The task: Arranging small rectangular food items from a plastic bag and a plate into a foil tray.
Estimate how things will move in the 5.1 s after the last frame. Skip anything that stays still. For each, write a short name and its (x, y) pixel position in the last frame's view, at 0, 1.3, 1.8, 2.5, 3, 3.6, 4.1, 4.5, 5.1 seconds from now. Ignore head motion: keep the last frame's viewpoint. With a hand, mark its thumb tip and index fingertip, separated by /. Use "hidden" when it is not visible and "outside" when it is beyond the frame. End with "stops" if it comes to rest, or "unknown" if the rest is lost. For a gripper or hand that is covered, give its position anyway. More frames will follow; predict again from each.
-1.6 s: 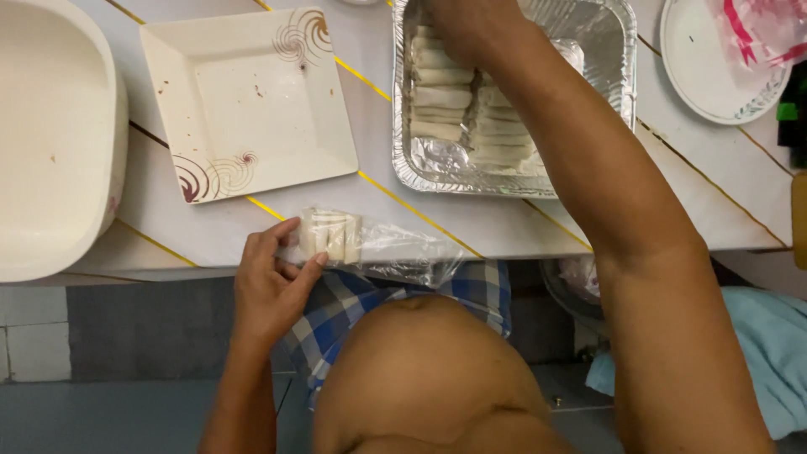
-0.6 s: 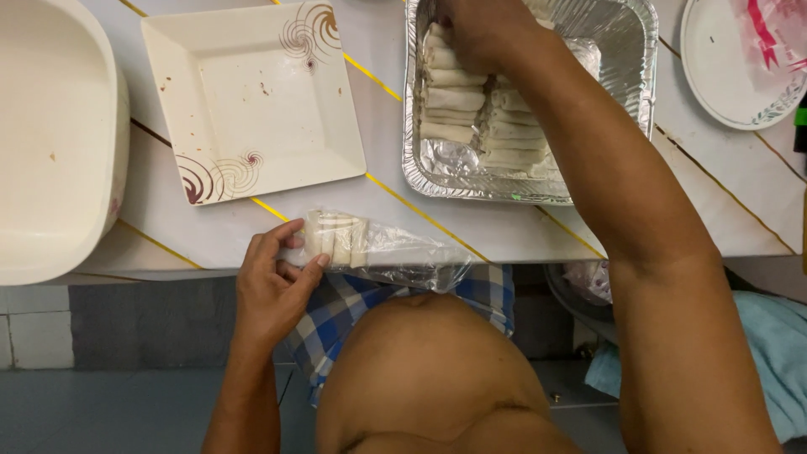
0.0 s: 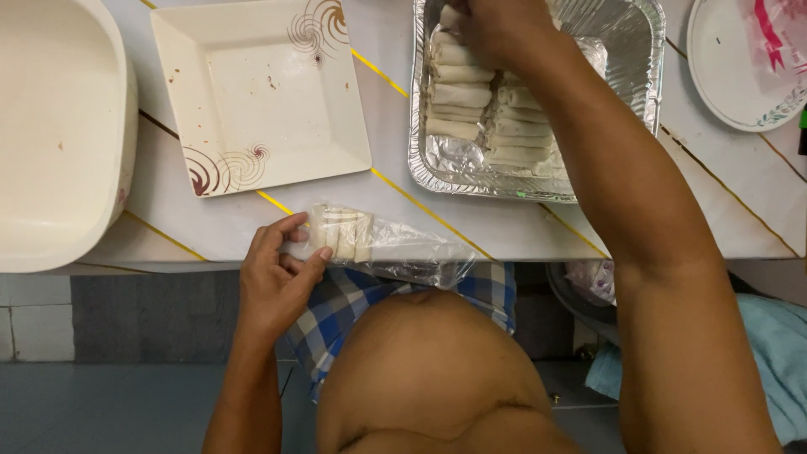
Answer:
clear plastic bag of spring rolls: (369, 240) (343, 251) (346, 254) (351, 257) (372, 254) (407, 256) (405, 265) stops
short white spring roll: (451, 18) (378, 241) (377, 244) (380, 244) (413, 260) (477, 263) (451, 253) (394, 251) (353, 245)
left hand: (323, 250)/(306, 217) (319, 254)/(298, 222) (320, 257)/(299, 225) (320, 259)/(299, 227) (322, 259)/(295, 226) (346, 260)/(320, 234) (406, 266)/(392, 219) (378, 239)/(375, 219) (330, 233)/(331, 225)
right hand: (458, 23)/(469, 24) (377, 237)/(389, 211) (376, 238)/(386, 213) (380, 237)/(388, 211) (412, 253)/(415, 229) (477, 255)/(467, 235) (446, 269)/(450, 219) (410, 249)/(402, 219) (486, 77)/(488, 76)

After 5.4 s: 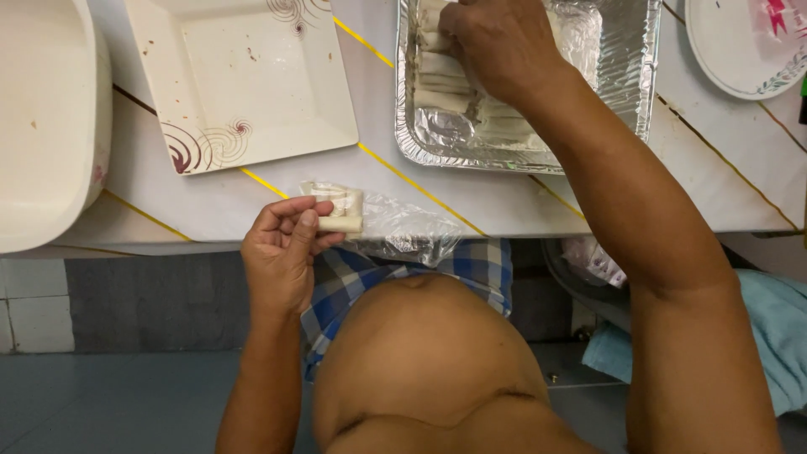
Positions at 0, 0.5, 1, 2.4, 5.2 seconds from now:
short white spring roll: (334, 224) (331, 230) (357, 211) (378, 209) (355, 208)
white spring roll: hidden hidden (408, 99) (385, 194) (450, 67)
left hand: (311, 214)/(313, 204) (307, 219)/(309, 209) (347, 209)/(333, 181) (374, 210)/(353, 164) (349, 209)/(330, 177)
right hand: (459, 39)/(467, 44) (458, 41)/(448, 30) (415, 120)/(405, 94) (384, 197)/(372, 185) (474, 78)/(464, 59)

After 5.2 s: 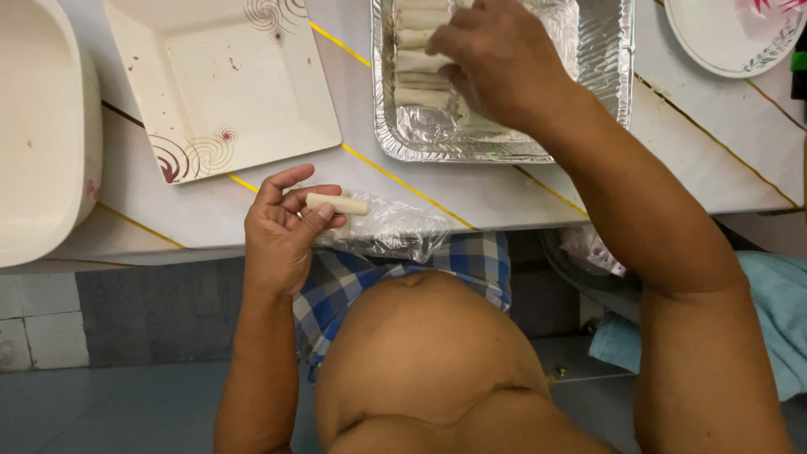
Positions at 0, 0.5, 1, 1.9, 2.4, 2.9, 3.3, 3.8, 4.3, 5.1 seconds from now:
short white spring roll: (337, 204) (336, 207) (335, 206) (337, 198) (334, 200) (330, 202) (315, 201) (313, 204) stops
left hand: (330, 205)/(311, 175) (327, 208)/(311, 177) (328, 208)/(309, 178) (329, 200)/(313, 171) (327, 202)/(312, 172) (322, 205)/(306, 174) (306, 203)/(288, 173) (304, 207)/(286, 179) stops

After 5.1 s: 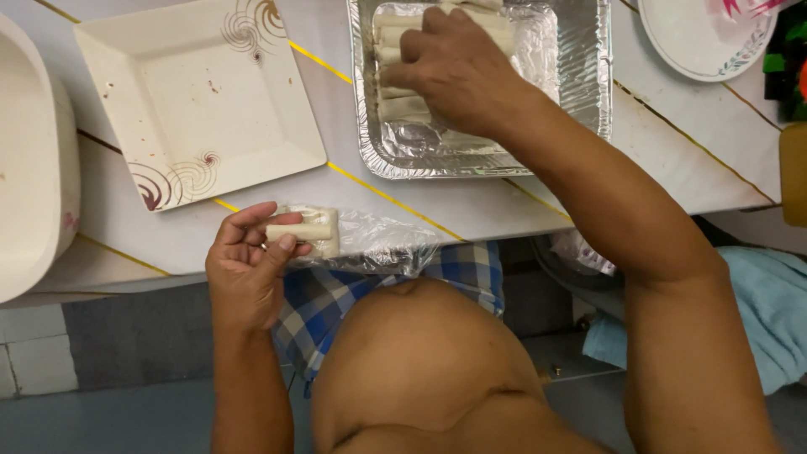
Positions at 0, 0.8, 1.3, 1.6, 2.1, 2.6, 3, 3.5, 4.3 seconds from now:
short white spring roll: (299, 232) (297, 231) (242, 231) (225, 240) (271, 239) (335, 231) (339, 228) (339, 228) (343, 234)
tapered white spring roll: hidden hidden hidden hidden (385, 138) (348, 192) (334, 217) (335, 215) (358, 210)
left hand: (291, 237)/(273, 210) (291, 238)/(272, 213) (239, 236)/(214, 223) (223, 246)/(201, 235) (266, 245)/(247, 231) (330, 235)/(300, 203) (333, 233)/(304, 197) (334, 233)/(308, 199) (339, 240)/(309, 201)
right hand: (413, 74)/(388, 77) (408, 86)/(407, 82) (422, 92)/(433, 85) unknown

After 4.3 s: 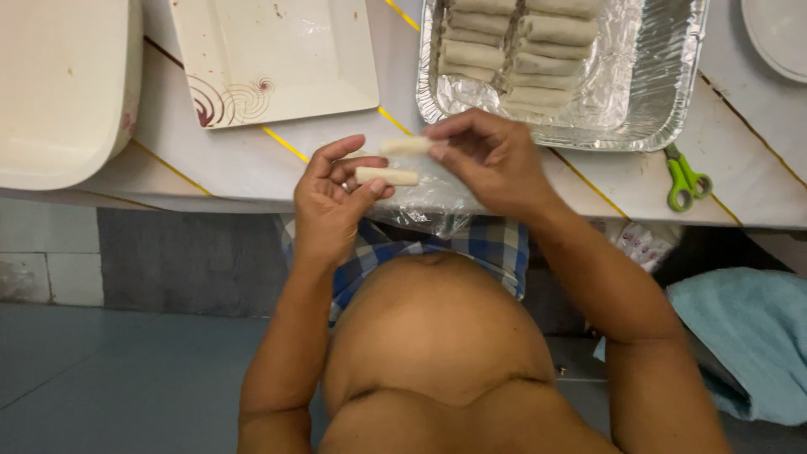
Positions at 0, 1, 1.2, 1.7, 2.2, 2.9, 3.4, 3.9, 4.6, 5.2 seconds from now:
clear plastic bag of spring rolls: (410, 198) (410, 198) (410, 198) (410, 198) (410, 198) (423, 202) (440, 213) (444, 228) (408, 220) (396, 211)
short white spring roll: (386, 177) (362, 178) (362, 176) (369, 180) (412, 206) (502, 231) (489, 235) (476, 227) (434, 208) (430, 202)
tapered white spring roll: (410, 146) (550, 48) (550, 61) stops
left hand: (381, 180)/(357, 138) (358, 183)/(339, 157) (356, 182)/(339, 156) (364, 185)/(347, 159) (408, 212)/(391, 178) (474, 255)/(451, 230) (463, 241)/(457, 243) (461, 250)/(456, 252) (463, 255)/(459, 256) (464, 260)/(459, 261)
right hand: (429, 150)/(427, 129) (583, 58)/(593, 46) (574, 59)/(578, 53) (557, 72)/(581, 50) (477, 220)/(478, 181) (510, 242)/(515, 225) (494, 247)/(503, 232) (482, 237)/(493, 223) (446, 218)/(459, 209) (441, 215)/(456, 201)

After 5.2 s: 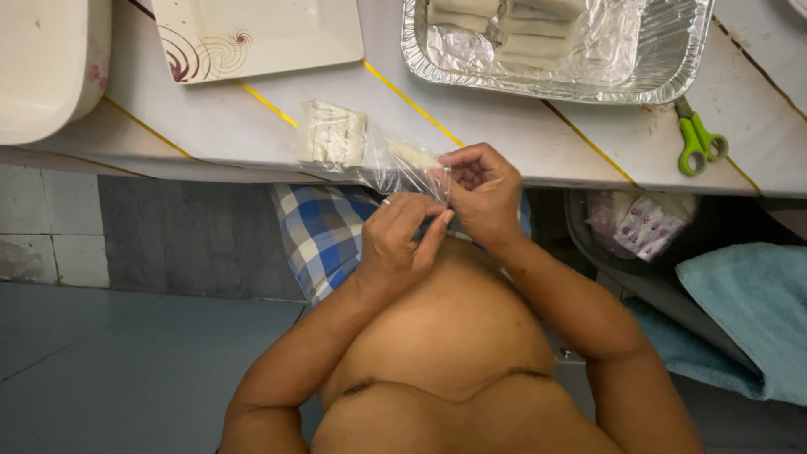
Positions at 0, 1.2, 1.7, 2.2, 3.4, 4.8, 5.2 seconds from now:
clear plastic bag of spring rolls: (366, 146) (353, 156) (350, 154) (345, 151) (367, 149) (369, 140) (385, 141)
short white spring roll: (416, 158) (379, 168) (366, 148) (363, 147) (370, 145) (371, 142) (376, 143)
tapered white spring roll: (550, 5) (550, 5) (550, 5) (550, 5) (550, 5) (562, 82) (457, 198)
right hand: (429, 171)/(445, 156) (389, 182)/(392, 149) (365, 173)/(383, 137) (375, 167)/(383, 145) (523, 130)/(523, 116) (559, 95)/(573, 79) (467, 212)/(469, 192)

